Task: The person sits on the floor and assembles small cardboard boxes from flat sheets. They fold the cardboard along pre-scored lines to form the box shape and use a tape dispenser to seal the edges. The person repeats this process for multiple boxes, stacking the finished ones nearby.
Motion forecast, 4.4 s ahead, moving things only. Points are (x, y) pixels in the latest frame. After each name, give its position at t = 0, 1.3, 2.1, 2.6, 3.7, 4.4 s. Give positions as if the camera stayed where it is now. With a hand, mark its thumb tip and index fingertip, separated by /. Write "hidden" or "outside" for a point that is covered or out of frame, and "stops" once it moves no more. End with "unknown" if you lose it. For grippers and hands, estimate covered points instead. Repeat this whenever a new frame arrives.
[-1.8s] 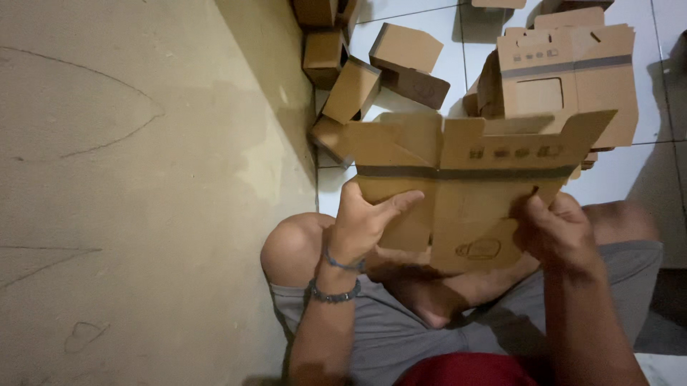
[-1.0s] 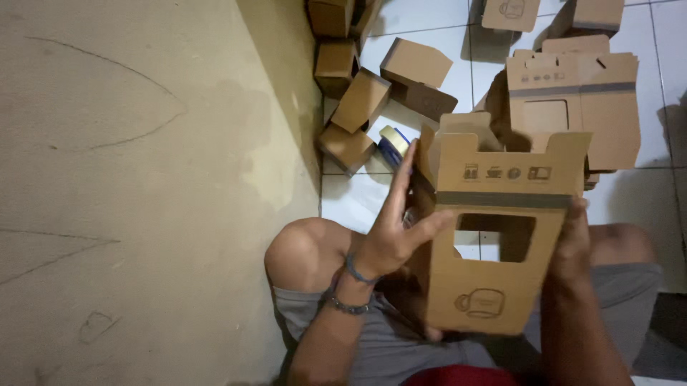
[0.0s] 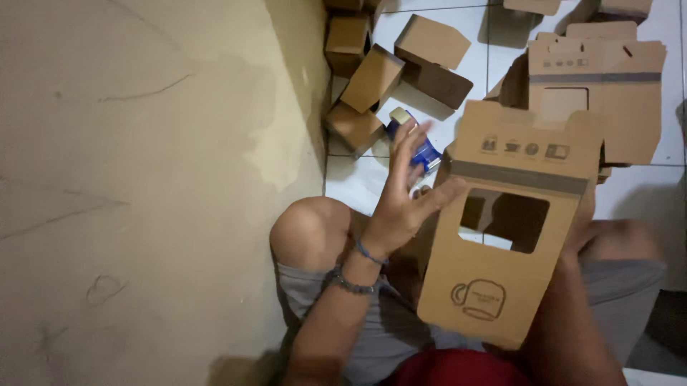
brown cardboard mug box with window: (505, 220) (437, 126) (441, 149) (419, 174) (420, 174) (409, 178)
left hand: (453, 184)/(435, 134) (423, 166)/(421, 170) (426, 202)/(419, 182) (425, 215)/(417, 223) (428, 217)/(428, 189) (426, 227)/(430, 200)
right hand: (577, 165)/(579, 179) (463, 166)/(454, 153) (453, 190)/(452, 189) (490, 160)/(481, 153) (449, 184)/(440, 151) (444, 188)/(436, 157)

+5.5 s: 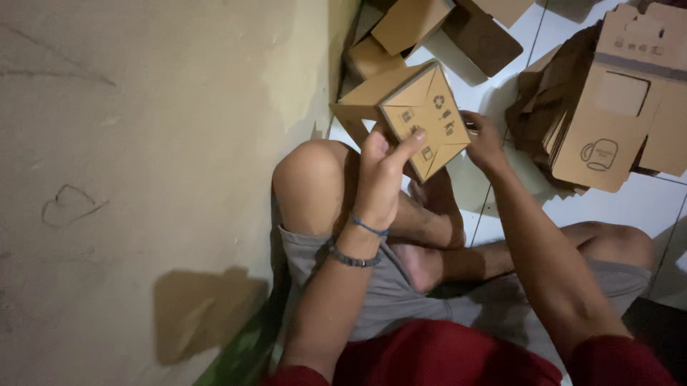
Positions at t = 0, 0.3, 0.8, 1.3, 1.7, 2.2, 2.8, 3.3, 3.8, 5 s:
brown cardboard mug box with window: (408, 118) (408, 121) (411, 125) (410, 123) (413, 123) (440, 119) (427, 123) (430, 118) (427, 112) (477, 144)
left hand: (430, 131)/(417, 112) (431, 135)/(417, 114) (432, 139)/(419, 116) (432, 136)/(418, 116) (432, 132)/(422, 118) (437, 149)/(429, 117) (446, 144)/(440, 124) (472, 157)/(458, 148) (457, 143)/(444, 150) (439, 212)/(452, 205)
right hand: (454, 120)/(458, 112) (449, 124)/(446, 129) (455, 139)/(446, 140) (451, 153)/(448, 142) (444, 139)/(447, 136) (442, 143)/(446, 131) (519, 163)/(520, 143) (484, 158)/(507, 116) (450, 165)/(495, 121) (529, 134)/(505, 130)

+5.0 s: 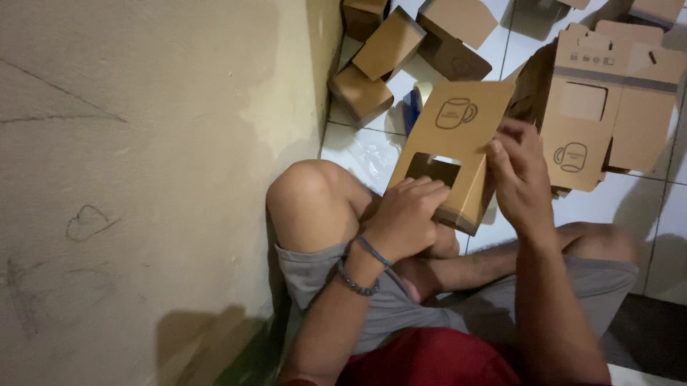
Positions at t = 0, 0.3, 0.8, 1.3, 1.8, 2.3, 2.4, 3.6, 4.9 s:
brown cardboard mug box with window: (453, 155) (455, 150) hidden hidden hidden outside stops
brown cardboard mug box with window: (606, 103) (606, 103) (606, 103) (605, 100) (453, 142) (493, 168) (483, 165) (488, 178) (494, 198)
left hand: (424, 221)/(435, 213) (423, 212)/(442, 200) (424, 175)/(440, 152) (437, 179)/(452, 155) (468, 190)/(438, 135) (456, 207)/(476, 186) (456, 218)/(465, 184) (441, 175)/(422, 155) (467, 189)/(422, 117)
right hand: (496, 143)/(476, 141) (486, 160)/(478, 175) (593, 18)/(601, 17) (536, 131)/(544, 129) (469, 188)/(467, 165) (485, 191)/(552, 109) (483, 184)/(544, 111) (535, 196)/(524, 189) (577, 169)/(582, 147)

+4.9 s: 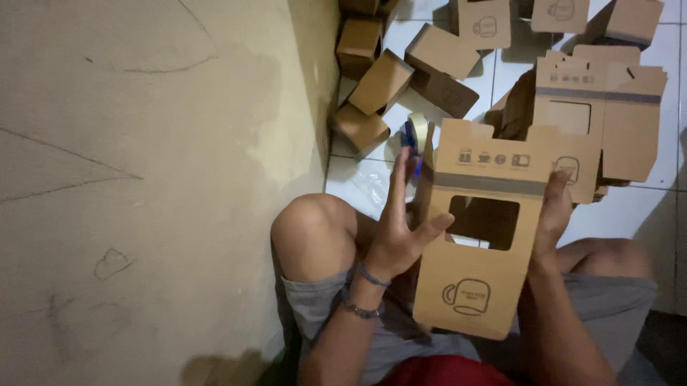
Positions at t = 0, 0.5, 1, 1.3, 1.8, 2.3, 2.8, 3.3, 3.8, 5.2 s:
brown cardboard mug box with window: (488, 220) (463, 235) (484, 197) (450, 147) (443, 150) (459, 165) (439, 172) (463, 158) (454, 154) (446, 156)
left hand: (449, 215)/(405, 151) (420, 201)/(418, 207) (444, 176)/(419, 119) (438, 171)/(388, 97) (446, 193)/(391, 106) (454, 213)/(416, 120) (448, 201)/(409, 126) (456, 197)/(444, 156) (428, 183)/(426, 171) (448, 204)/(438, 169)
right hand: (574, 186)/(575, 165) (514, 170)/(503, 171) (567, 127)/(543, 133) (531, 141)/(545, 123) (474, 193)/(477, 127) (499, 168)/(493, 161) (478, 202)/(465, 169) (494, 189)/(469, 186) (495, 175)/(497, 174) (466, 162)/(484, 127)

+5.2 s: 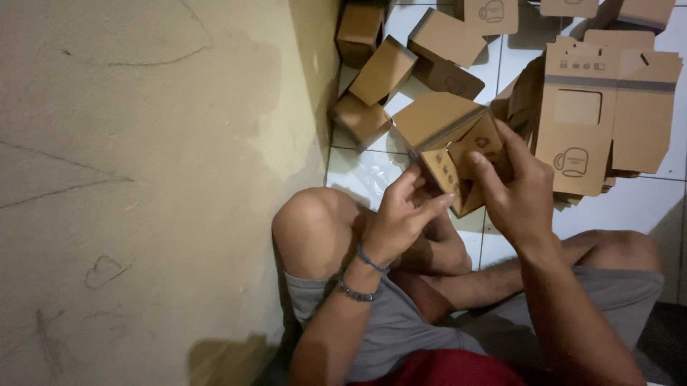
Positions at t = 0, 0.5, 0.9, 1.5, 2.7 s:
brown cardboard mug box with window: (453, 148) (435, 157) (430, 157) (435, 163) (394, 140)
left hand: (455, 199)/(444, 162) (455, 212)/(450, 182) (452, 211)/(456, 191) (445, 196)/(446, 170) (405, 166)/(394, 140)
right hand: (474, 154)/(493, 117) (467, 170)/(469, 122) (468, 176)/(457, 152) (489, 167)/(456, 137) (435, 162)/(431, 156)

